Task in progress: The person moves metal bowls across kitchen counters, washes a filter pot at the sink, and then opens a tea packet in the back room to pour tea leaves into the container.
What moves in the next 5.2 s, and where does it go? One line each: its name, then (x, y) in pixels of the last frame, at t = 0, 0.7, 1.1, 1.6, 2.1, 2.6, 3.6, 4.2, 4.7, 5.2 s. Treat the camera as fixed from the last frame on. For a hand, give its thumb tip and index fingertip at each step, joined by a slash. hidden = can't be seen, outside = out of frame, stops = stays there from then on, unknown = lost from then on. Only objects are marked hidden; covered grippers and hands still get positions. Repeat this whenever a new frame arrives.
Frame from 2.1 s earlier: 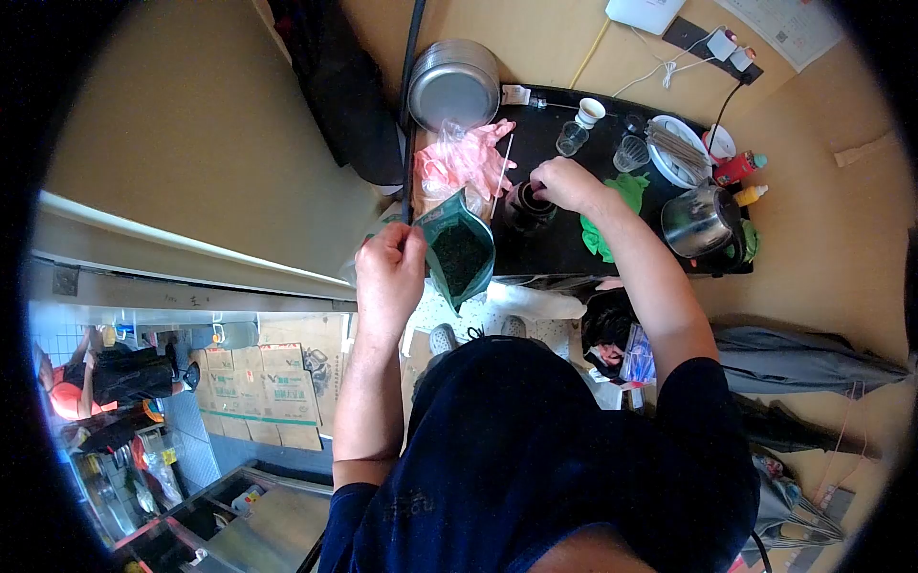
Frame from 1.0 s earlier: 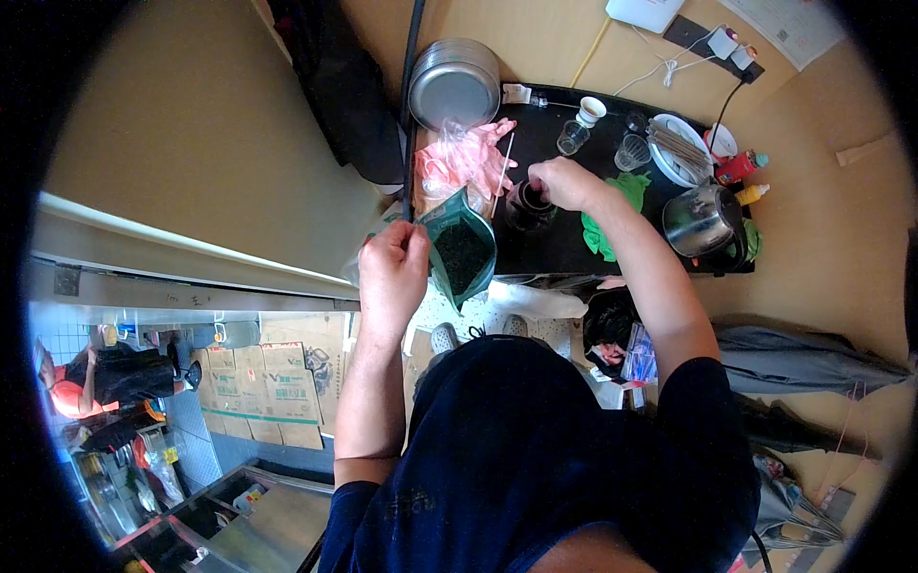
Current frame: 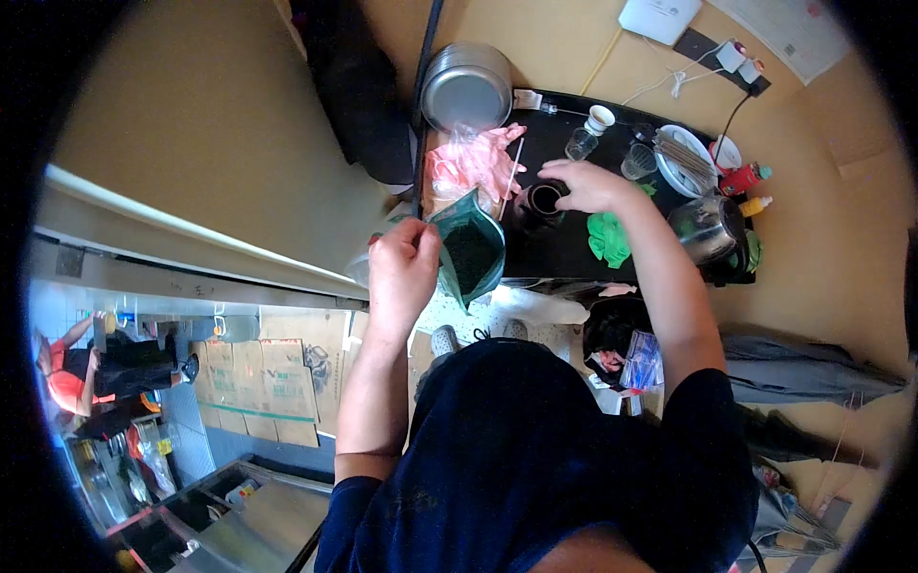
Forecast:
green tea packet: (466, 248) (469, 257) (456, 242) (456, 243) (458, 242) (457, 244) (462, 250) (436, 240) (539, 136) (710, 402)
left hand: (431, 226)/(428, 237) (472, 292)/(446, 294) (408, 275)/(400, 276) (413, 266)/(408, 263) (422, 259)/(417, 248) (422, 258)/(418, 250) (441, 242)/(437, 244) (398, 235)/(367, 214) (349, 272)/(353, 246) (548, 350)/(554, 343)
right hand: (562, 205)/(542, 177) (494, 204)/(481, 195) (501, 196)/(497, 184) (498, 205)/(495, 193) (492, 209)/(489, 197) (486, 217)/(483, 204) (466, 231)/(467, 224) (444, 211)/(444, 200) (645, 126)/(659, 125) (720, 416)/(724, 418)

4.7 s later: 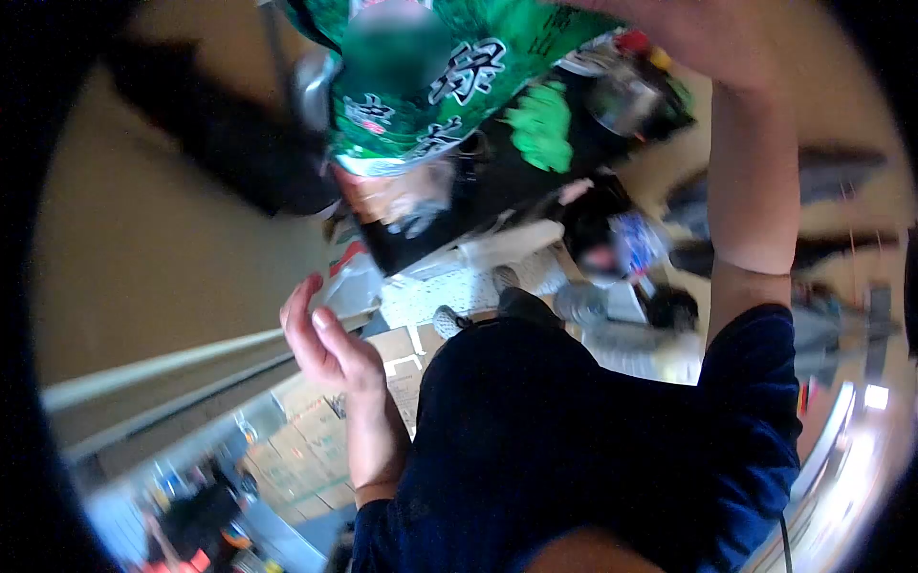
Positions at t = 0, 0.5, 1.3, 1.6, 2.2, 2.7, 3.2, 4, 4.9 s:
green tea packet: (427, 74) (717, 246) (685, 283) (665, 285) hidden hidden hidden hidden hidden
left hand: (320, 308)/(311, 282) (545, 274)/(547, 264) (543, 327)/(538, 322) (496, 377)/(490, 379) (476, 462)/(477, 463) (435, 477)/(438, 478) (472, 455)/(473, 459) (500, 474)/(506, 474) (411, 538)/(415, 534)
right hand: (529, 5)/outside (734, 254)/(738, 254) (695, 294)/(700, 295) (671, 301)/(674, 299) (578, 270)/(590, 261) (498, 224)/(504, 221) (545, 146)/(566, 135) (558, 151)/(576, 141) (338, 481)/(352, 475)

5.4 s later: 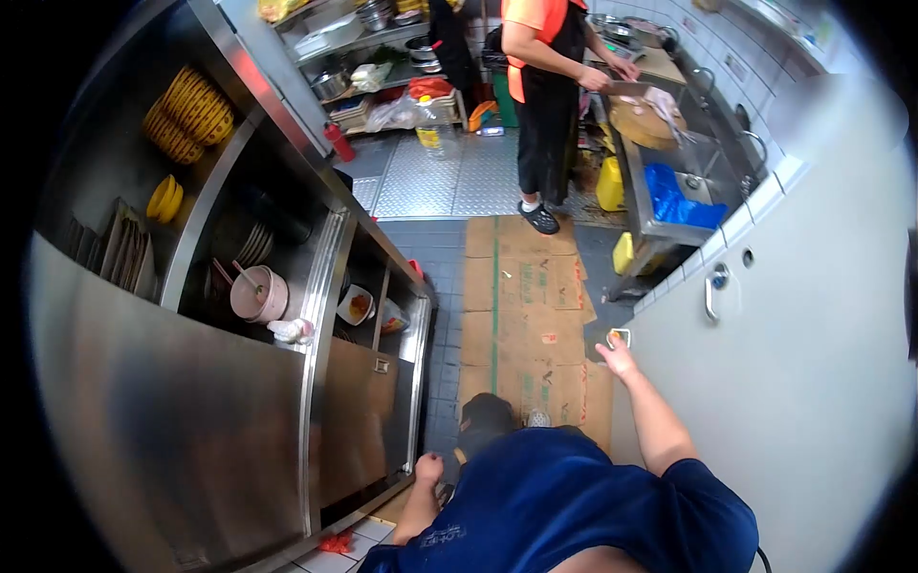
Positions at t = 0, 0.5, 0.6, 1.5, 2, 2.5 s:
left hand: (439, 455)/(435, 453) (426, 309)/(423, 313) (426, 264)/(424, 268) (415, 167)/(409, 179) (346, 152)/(342, 160) (321, 173)/(321, 176)
right hand: (597, 346)/(609, 337) (593, 314)/(596, 313) (596, 312)/(597, 313) (461, 148)/(470, 160) (396, 125)/(408, 127) (356, 118)/(367, 121)

